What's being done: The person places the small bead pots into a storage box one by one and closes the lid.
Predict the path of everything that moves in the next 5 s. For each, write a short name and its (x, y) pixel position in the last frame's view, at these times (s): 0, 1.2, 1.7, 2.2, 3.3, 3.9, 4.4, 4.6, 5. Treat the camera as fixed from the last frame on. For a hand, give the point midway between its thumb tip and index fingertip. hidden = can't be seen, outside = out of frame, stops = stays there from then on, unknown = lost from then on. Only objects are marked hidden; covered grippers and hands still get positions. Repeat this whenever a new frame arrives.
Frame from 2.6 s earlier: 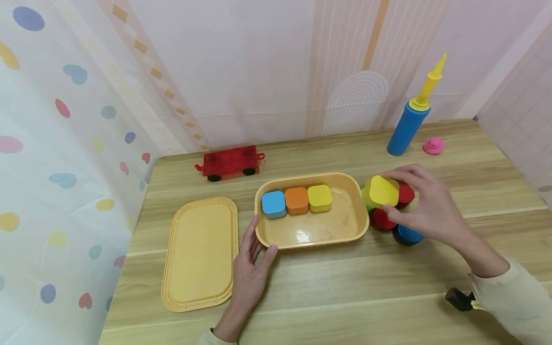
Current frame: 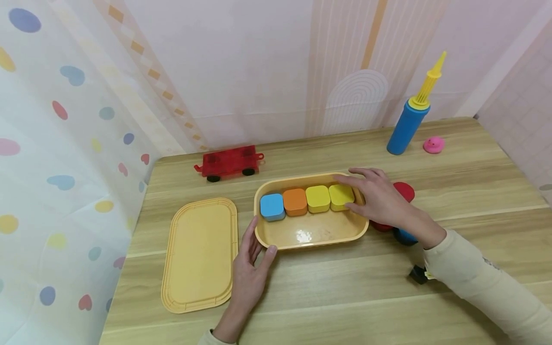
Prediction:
blue round bead pot: (405, 237) (405, 237) (405, 237) (410, 231) (423, 225) (406, 217) (369, 213) (356, 214) (330, 219)
right hand: (327, 192) (392, 211) (394, 223) (393, 230) (406, 225) (390, 218) (353, 214) (339, 214) (314, 218)

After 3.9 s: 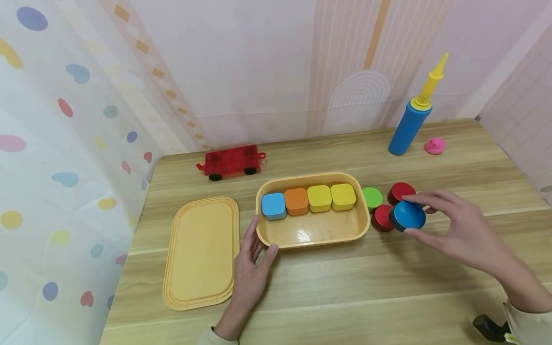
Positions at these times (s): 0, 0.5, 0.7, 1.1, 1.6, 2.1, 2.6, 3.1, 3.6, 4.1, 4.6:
blue round bead pot: (407, 217) (371, 213) (357, 214) (331, 218) (307, 223) (289, 229) (276, 232) stops
right hand: (391, 217) (354, 213) (340, 213) (315, 217) (290, 223) (274, 231) (269, 232) (272, 228) (283, 221) (310, 210) (346, 203)

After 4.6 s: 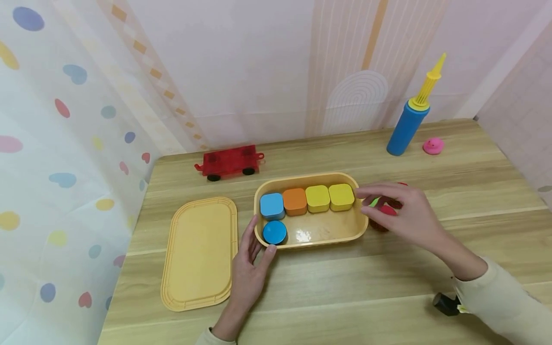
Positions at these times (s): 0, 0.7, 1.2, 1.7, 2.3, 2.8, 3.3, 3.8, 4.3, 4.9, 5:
red round bead pot: (399, 194) (399, 194) (399, 194) (399, 195) (405, 184) (397, 183) (377, 193) (353, 207) (332, 217) (313, 224) (310, 224)
right hand: (344, 203) (384, 195) (390, 189) (386, 193) (393, 184) (386, 183) (365, 194) (339, 208) (317, 218) (298, 224) (295, 225)

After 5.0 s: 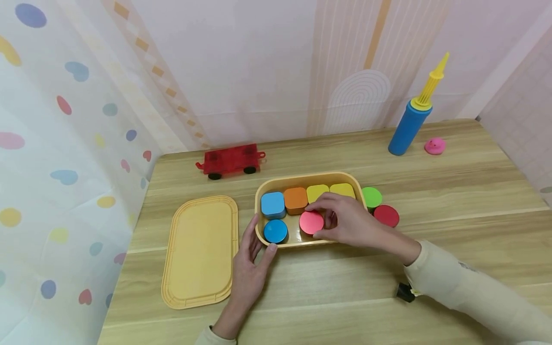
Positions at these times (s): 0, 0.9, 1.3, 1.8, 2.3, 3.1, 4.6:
red round bead pot: (311, 223) (299, 229) stops
right hand: (296, 224) (289, 229) (294, 226) (318, 215) (353, 211) (382, 214) (380, 217)

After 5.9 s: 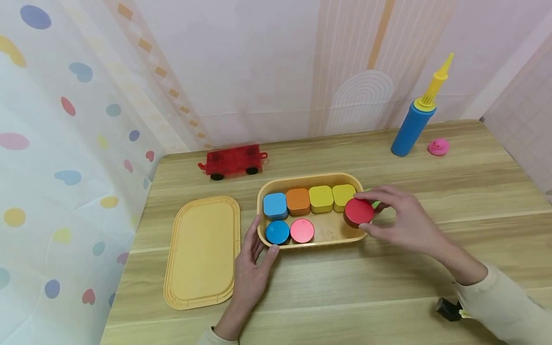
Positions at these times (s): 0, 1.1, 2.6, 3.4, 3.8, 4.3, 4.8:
red round bead pot: (358, 213) (330, 223) (326, 227) stops
green round bead pot: (375, 198) (375, 198) (375, 198) (375, 198) (374, 199) (386, 187) (367, 199)
right hand: (343, 212) (315, 223) (334, 214) (363, 195) (358, 199) (371, 188) (355, 199)

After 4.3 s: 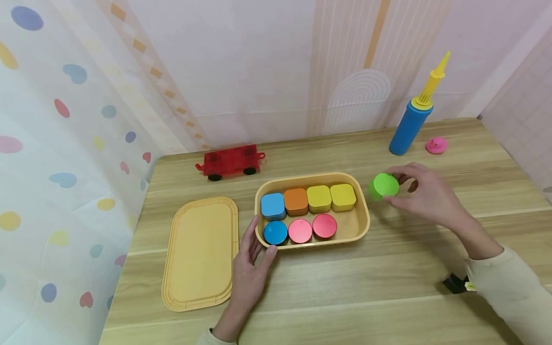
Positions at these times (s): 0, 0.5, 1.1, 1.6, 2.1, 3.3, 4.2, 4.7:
green round bead pot: (384, 187) (364, 199) (352, 217) (349, 221) stops
left hand: (255, 229) (255, 229) (255, 228) (255, 229) (255, 229) (214, 222) (151, 242) (155, 258)
right hand: (369, 187) (353, 199) (339, 216) (334, 220) (333, 223) (349, 211) (351, 215) (352, 215)

